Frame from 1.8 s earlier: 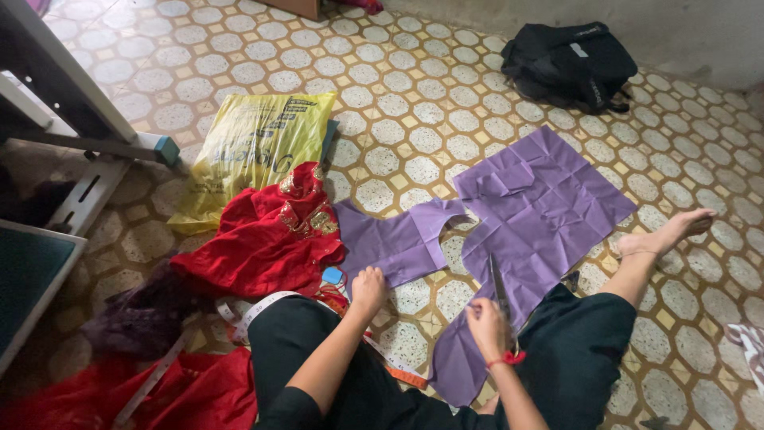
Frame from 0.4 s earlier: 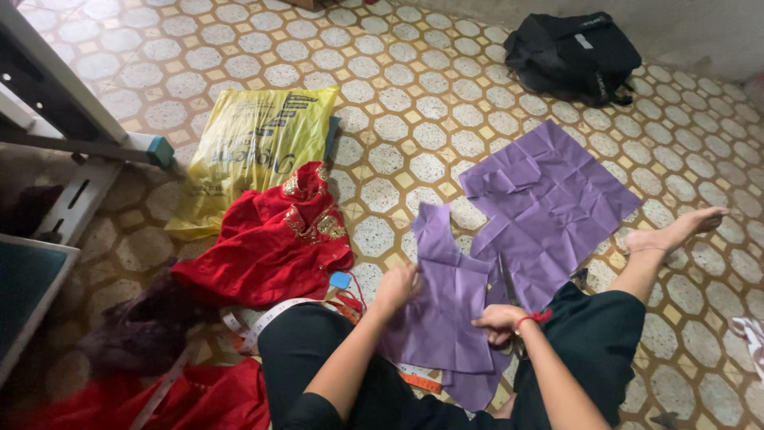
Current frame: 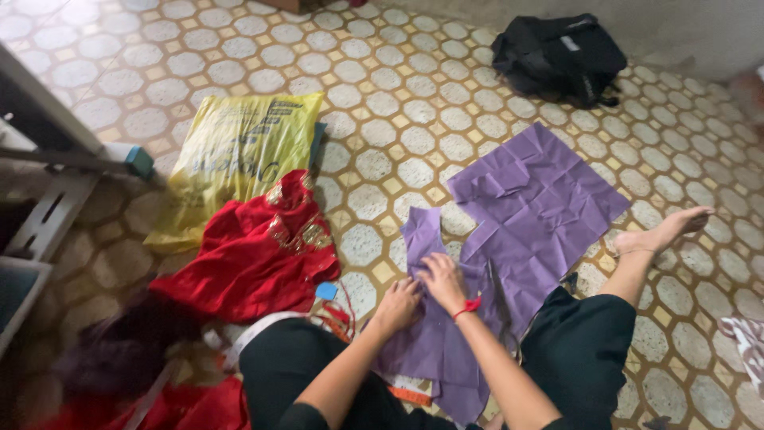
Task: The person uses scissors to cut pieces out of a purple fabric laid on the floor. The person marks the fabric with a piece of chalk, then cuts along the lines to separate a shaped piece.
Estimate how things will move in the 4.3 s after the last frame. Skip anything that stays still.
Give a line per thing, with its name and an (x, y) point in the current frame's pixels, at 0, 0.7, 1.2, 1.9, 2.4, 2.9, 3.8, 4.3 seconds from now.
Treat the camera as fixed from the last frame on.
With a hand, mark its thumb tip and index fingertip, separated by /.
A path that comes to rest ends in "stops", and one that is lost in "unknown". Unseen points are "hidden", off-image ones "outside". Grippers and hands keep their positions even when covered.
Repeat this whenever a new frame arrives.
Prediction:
shaped purple fabric piece: (436, 305) (433, 295) (422, 293) (425, 292) (429, 289) (428, 294) (428, 288) (433, 291)
left hand: (418, 316)/(420, 293) (414, 311)/(416, 284) (401, 291)/(401, 276) (363, 296)/(360, 296) (435, 327)/(430, 304) (399, 317)/(376, 296) (335, 286)/(329, 280) (367, 302)/(361, 294)
right hand: (420, 272)/(427, 259) (408, 260)/(407, 245) (402, 218)/(413, 199) (429, 318)/(441, 294) (438, 314)/(445, 293) (436, 315)/(444, 295) (432, 321)/(436, 302) (433, 324)/(434, 310)

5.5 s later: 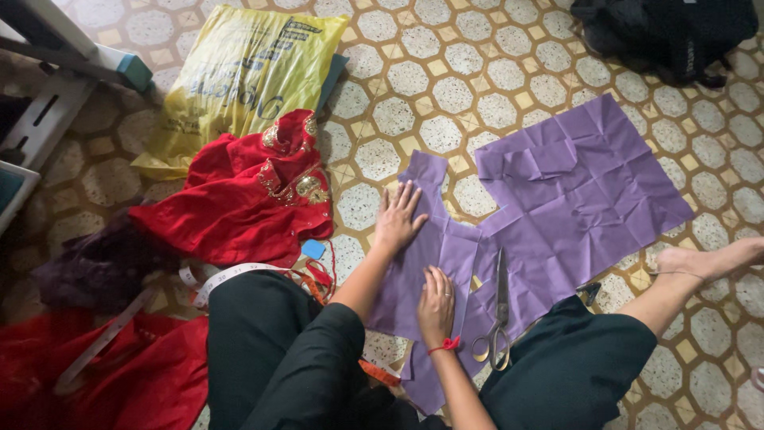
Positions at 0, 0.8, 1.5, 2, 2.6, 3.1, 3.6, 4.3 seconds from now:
large metal scissors: (500, 313) (507, 302) (503, 304) (502, 300) (500, 301) (498, 301) (452, 313) (440, 339)
shaped purple fabric piece: (427, 257) (426, 267) (431, 197) (427, 218) (430, 215) (416, 210) (406, 185) (392, 182)
left hand: (428, 215)/(418, 186) (443, 225)/(448, 199) (388, 168)/(378, 149) (394, 231)/(388, 227) (402, 245)/(395, 227) (417, 228)/(421, 194) (392, 260)/(402, 228) (394, 275)/(402, 218)
right hand: (426, 286)/(428, 270) (476, 287)/(480, 275) (497, 314)/(505, 322) (482, 338)/(500, 330) (483, 333)/(497, 326) (492, 321)/(486, 329) (453, 340)/(454, 353) (457, 366)/(445, 386)

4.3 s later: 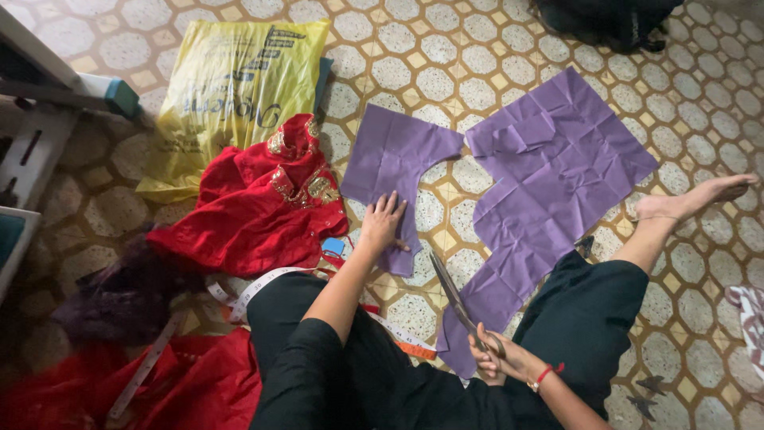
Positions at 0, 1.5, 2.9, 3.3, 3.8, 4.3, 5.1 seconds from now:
large metal scissors: (458, 305) (448, 287) (444, 280) (441, 281) (440, 281) (438, 280) (431, 276)
right hand: (481, 324)/(472, 344) (469, 299)/(461, 317) (458, 298)/(459, 312) (455, 298)/(458, 313) (455, 297)/(457, 314) (452, 298)/(455, 314) (440, 297)/(442, 311)

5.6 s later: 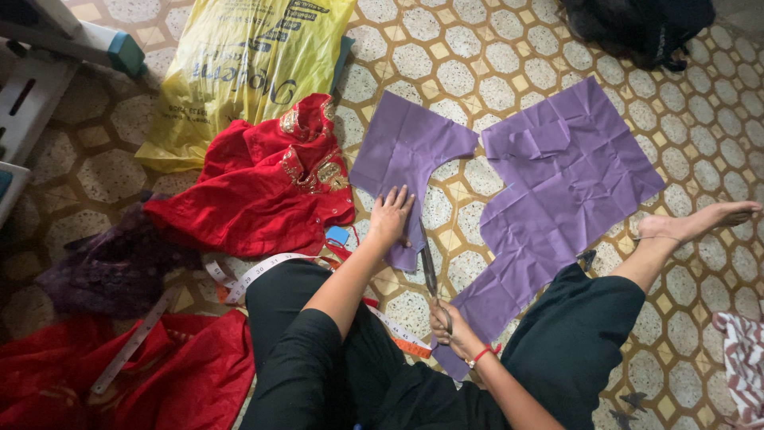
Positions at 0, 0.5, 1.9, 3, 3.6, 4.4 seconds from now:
large metal scissors: (430, 277) (428, 270) (421, 250) (420, 245) (416, 232) (413, 221)
left hand: (406, 249)/(412, 193) (406, 250)/(410, 192) (397, 240)/(399, 182) (383, 203)/(383, 176) stops
right hand: (434, 299)/(433, 314) (430, 291)/(426, 304) (420, 264)/(414, 283) (417, 250)/(412, 269) (412, 241)/(410, 260) (405, 227)/(396, 240)

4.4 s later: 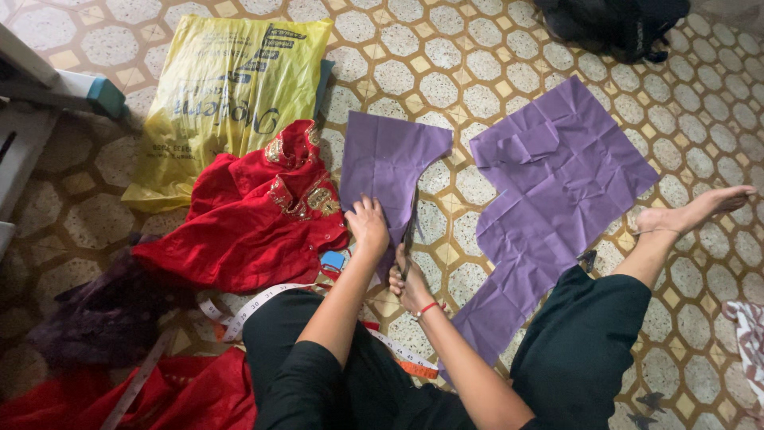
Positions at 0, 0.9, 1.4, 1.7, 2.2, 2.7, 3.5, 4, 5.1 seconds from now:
large metal scissors: (408, 239) (405, 227) (404, 222) (404, 223) (403, 223) (406, 221) (511, 268) (517, 267) (505, 246)
shaped purple fabric piece: (384, 170) (381, 169) (377, 170) (378, 170) (377, 168) (378, 168) (387, 186) (396, 214) (381, 208)
left hand: (375, 220)/(372, 197) (376, 218)/(374, 210) (377, 216)/(375, 214) (377, 218)/(375, 216) (378, 217)/(376, 215) (378, 219)/(376, 214) (420, 261)/(418, 240) (410, 258)/(400, 252) (396, 231)/(378, 193)
right hand: (401, 246)/(394, 260) (397, 240)/(390, 254) (398, 235)/(388, 242) (397, 234)/(388, 248) (397, 232)/(391, 246) (398, 233)/(393, 246) (501, 283)/(501, 295) (507, 292)/(521, 296) (447, 251)/(470, 238)

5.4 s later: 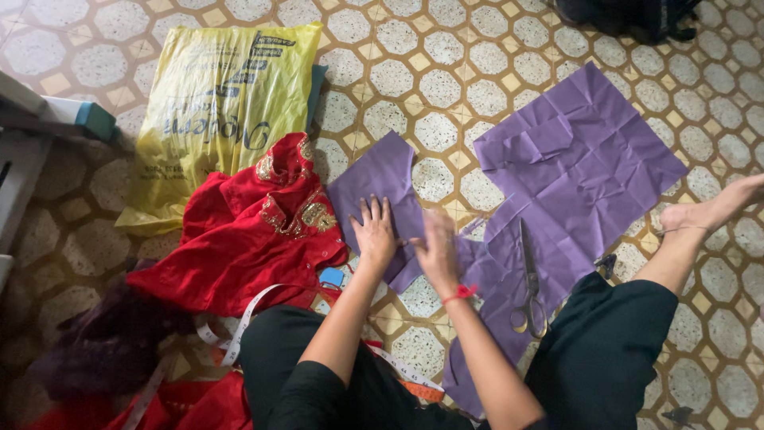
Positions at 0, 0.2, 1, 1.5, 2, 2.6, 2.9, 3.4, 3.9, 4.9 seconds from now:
shaped purple fabric piece: (388, 209) (386, 202) (391, 209) (393, 208) (393, 212) (598, 177) (590, 205) (603, 214) (604, 213) (585, 220)
small purple fabric scrap: (540, 141) (540, 141) (540, 141) (540, 141) (540, 141) (540, 141) (540, 141) (540, 141) (536, 131) (401, 155)
left hand: (401, 244)/(383, 200) (390, 228)/(385, 201) (408, 248)/(385, 196) (406, 245)/(386, 194) (405, 239)/(398, 212) (466, 291)/(450, 271) (449, 294)/(440, 286) (443, 227)/(430, 215) (488, 139)/(480, 130) (467, 207)/(454, 199)
right hand: (412, 241)/(427, 213) (384, 216)/(377, 194) (427, 171)/(413, 160) (458, 205)/(455, 188) (466, 263)/(470, 253) (644, 245)/(637, 244) (626, 253)/(617, 252) (668, 250)/(656, 239) (665, 247)/(654, 238) (637, 255)/(626, 246)

